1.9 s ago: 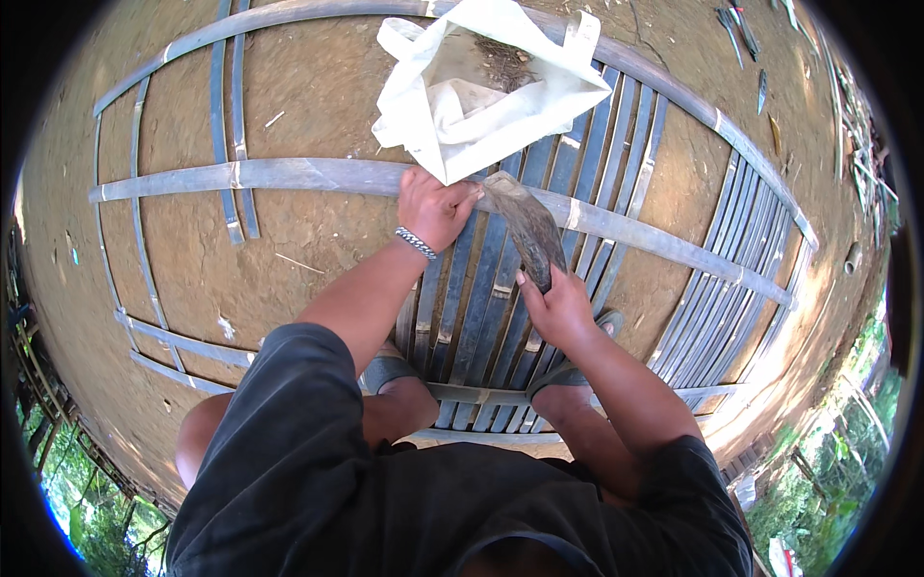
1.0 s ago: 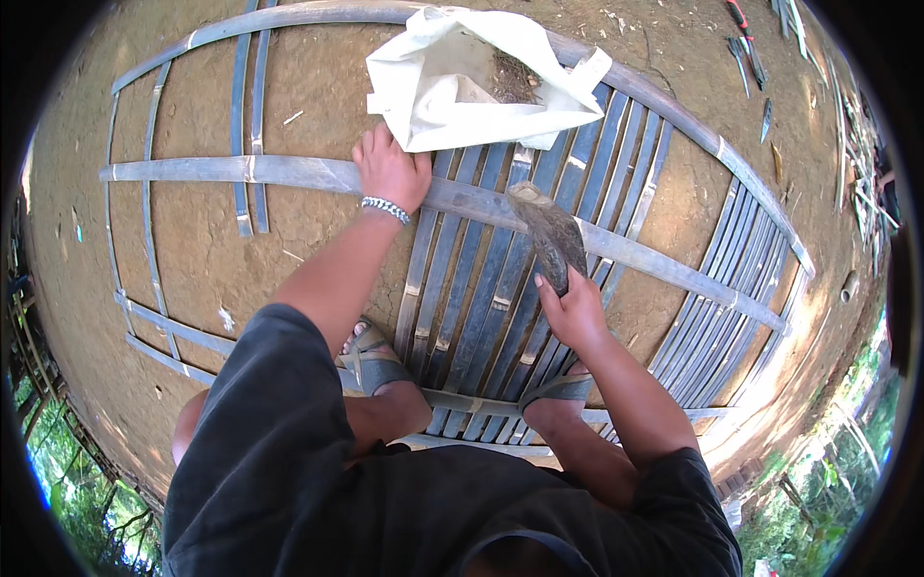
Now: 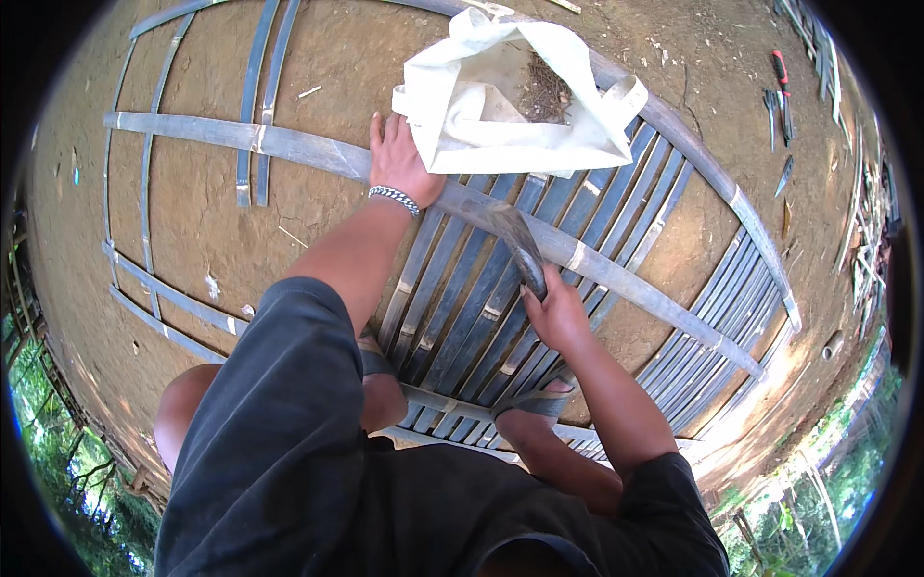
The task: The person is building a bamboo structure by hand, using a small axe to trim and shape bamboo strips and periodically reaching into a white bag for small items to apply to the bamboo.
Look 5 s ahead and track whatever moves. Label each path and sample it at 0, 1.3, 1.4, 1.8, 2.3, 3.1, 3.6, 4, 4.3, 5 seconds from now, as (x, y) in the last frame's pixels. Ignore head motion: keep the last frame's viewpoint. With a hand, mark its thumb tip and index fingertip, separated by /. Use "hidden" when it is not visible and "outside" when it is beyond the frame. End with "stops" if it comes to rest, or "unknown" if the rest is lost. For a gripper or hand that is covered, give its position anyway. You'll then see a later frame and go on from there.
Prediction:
small axe: (521, 251) (515, 251) (531, 255) (635, 342) (621, 358) (614, 364) (606, 364) (605, 343) (590, 311) (574, 278)
left hand: (442, 148)/(429, 110) (442, 147)/(430, 112) (443, 146)/(431, 110) (425, 241)/(429, 226) (519, 82)/(522, 76) (572, 93)/(570, 79) (553, 85)/(550, 79) (467, 208)/(475, 199) (448, 200)/(458, 182) (467, 184)/(478, 178)
right hand: (527, 291)/(532, 277) (525, 293)/(535, 262) (535, 298)/(548, 267) (633, 379)/(644, 354) (614, 396)/(625, 372) (602, 404)/(616, 381) (596, 405)/(610, 383) (594, 389)/(606, 366) (579, 362)/(589, 338) (553, 323)/(563, 300)

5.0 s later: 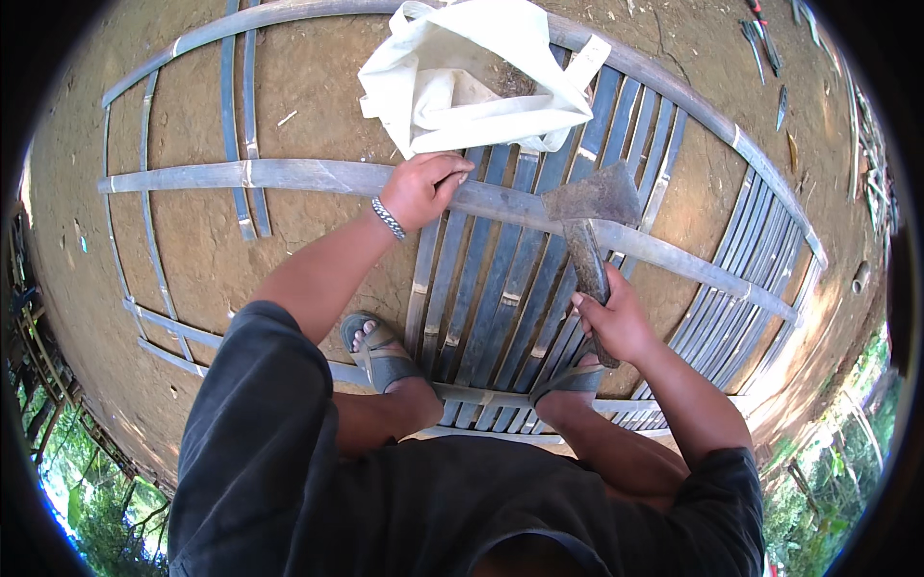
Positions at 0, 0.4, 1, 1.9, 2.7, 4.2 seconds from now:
small axe: (586, 250) (573, 264) (529, 242) (515, 240) (547, 238) (503, 233)
left hand: (459, 175)/(469, 167) (463, 200)/(465, 195) (465, 199)/(465, 197) (461, 198)/(458, 196) (461, 196)/(462, 195) (454, 201)/(451, 199)
right hand: (573, 300)/(579, 274) (559, 313)/(566, 291) (517, 290)/(532, 259) (530, 277)/(536, 241) (538, 282)/(556, 251) (521, 273)/(528, 238)

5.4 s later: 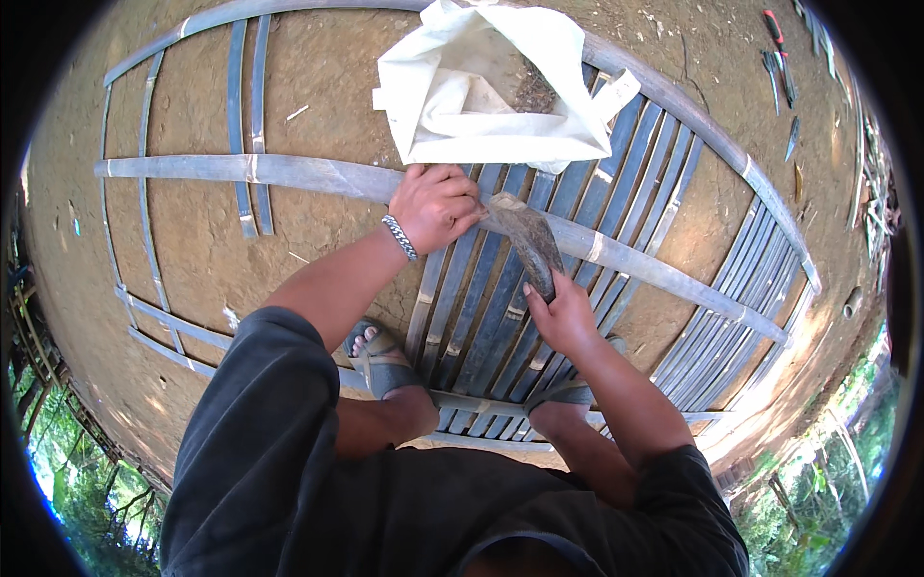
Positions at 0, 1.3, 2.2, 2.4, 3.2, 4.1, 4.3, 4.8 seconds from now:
small axe: (531, 247) (544, 253) (545, 256) (517, 247) (519, 237) (621, 303) (614, 307) (602, 318)
left hand: (473, 217)/(466, 213) (410, 143)/(389, 115) (412, 142)/(392, 112) (411, 143)/(393, 113) (414, 145)/(398, 115) (380, 122)/(381, 110) (509, 121)/(514, 114) (592, 200)/(596, 191)
right hand: (528, 291)/(540, 257) (548, 293)/(556, 255) (535, 293)/(539, 263) (536, 289)/(537, 255) (535, 282)/(539, 250) (622, 342)/(627, 316) (610, 348)/(618, 322) (595, 360)/(604, 340)

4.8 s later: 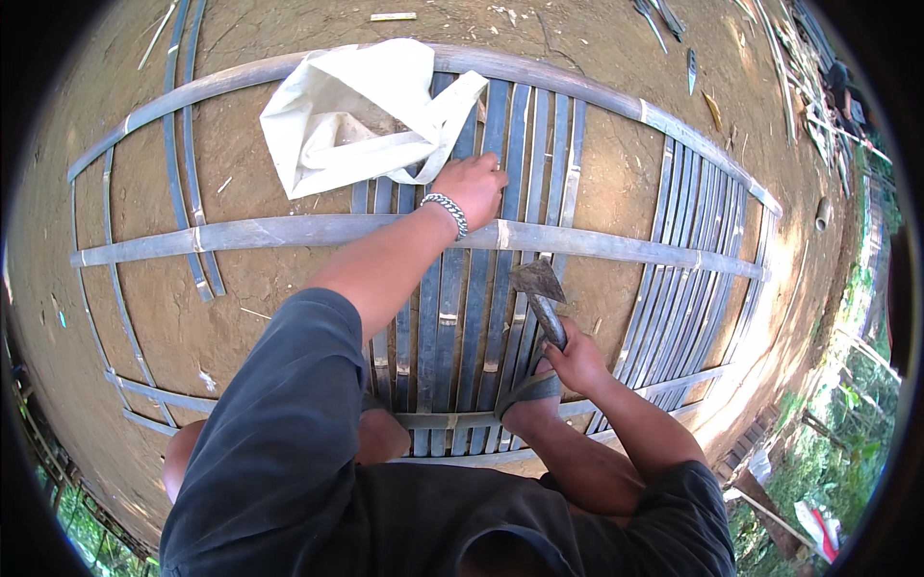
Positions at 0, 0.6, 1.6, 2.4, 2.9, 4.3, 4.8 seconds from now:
small axe: (543, 303) (540, 301) (543, 299) (544, 293) (534, 293) (471, 263) (473, 254)
left hand: (493, 193)/(497, 184) (489, 189)/(487, 189) (483, 195)/(481, 194) (489, 193)/(481, 190) (485, 194)/(478, 193) (342, 215)/(338, 213) (358, 238)/(351, 231)
right hand: (547, 346)/(553, 324) (537, 347)/(545, 329) (530, 345)/(535, 332) (529, 336)/(532, 327) (518, 341)/(520, 333) (474, 311)/(479, 297) (472, 307)/(476, 287)

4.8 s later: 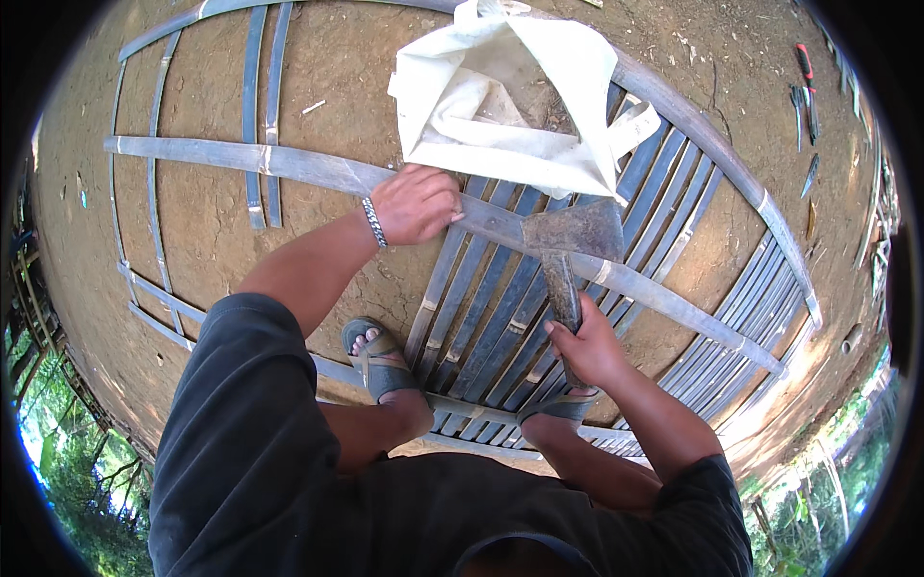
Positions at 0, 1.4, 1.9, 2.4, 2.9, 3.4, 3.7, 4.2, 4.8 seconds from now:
small axe: (564, 274) (508, 272) (542, 260) (513, 249) (552, 283) (499, 245) (564, 292) (546, 283) (569, 301)
left hand: (454, 217)/(449, 208) (456, 216)/(455, 211) (443, 177)/(444, 167) (443, 155)/(436, 141) stops
right hand: (547, 328)/(554, 306) (513, 304)/(523, 268) (529, 304)/(546, 268) (515, 293)/(528, 254) (513, 302)/(523, 266) (513, 294)/(521, 264) (516, 296)/(520, 263) (518, 308)/(522, 286) (519, 293)/(527, 261)

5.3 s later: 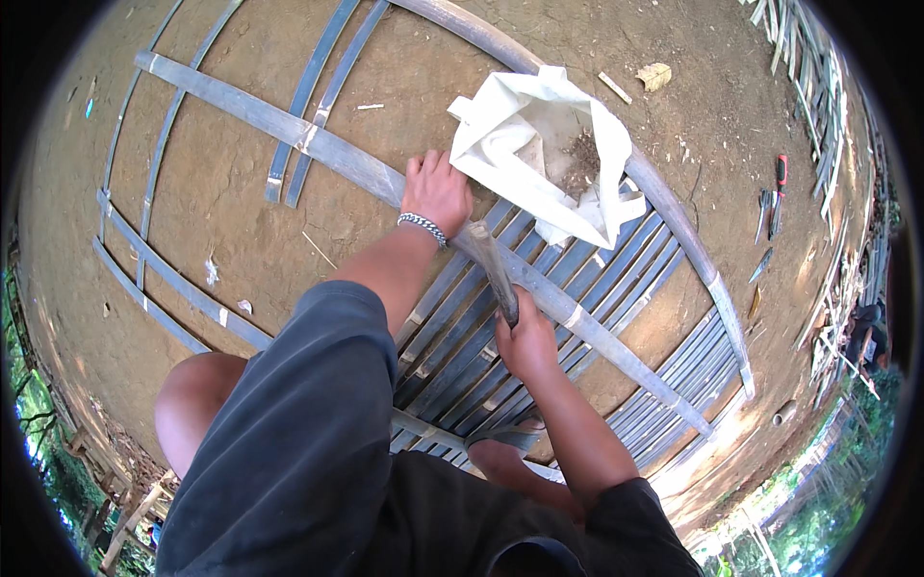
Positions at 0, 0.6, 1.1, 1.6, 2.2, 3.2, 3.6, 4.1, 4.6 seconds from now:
small axe: (495, 274) (632, 394) (616, 412) (611, 398) (557, 507) (312, 576) (252, 545) (209, 523) (223, 537)
white cloth bag: (546, 156) (546, 156) (574, 135) (568, 136) (568, 136) (568, 136) (568, 136) (549, 124) (117, 135)
left hand: (462, 182)/(462, 163) (448, 183)/(449, 165) (505, 96)/(494, 91) outside/(712, 535) unknown
right hand: (503, 315)/(518, 282) (630, 427)/(640, 405) (592, 428)/(598, 421) (592, 421)/(604, 408) (537, 517)/(539, 516) outside (220, 553)/(228, 549) (178, 524)/(185, 522) (197, 531)/(202, 531)

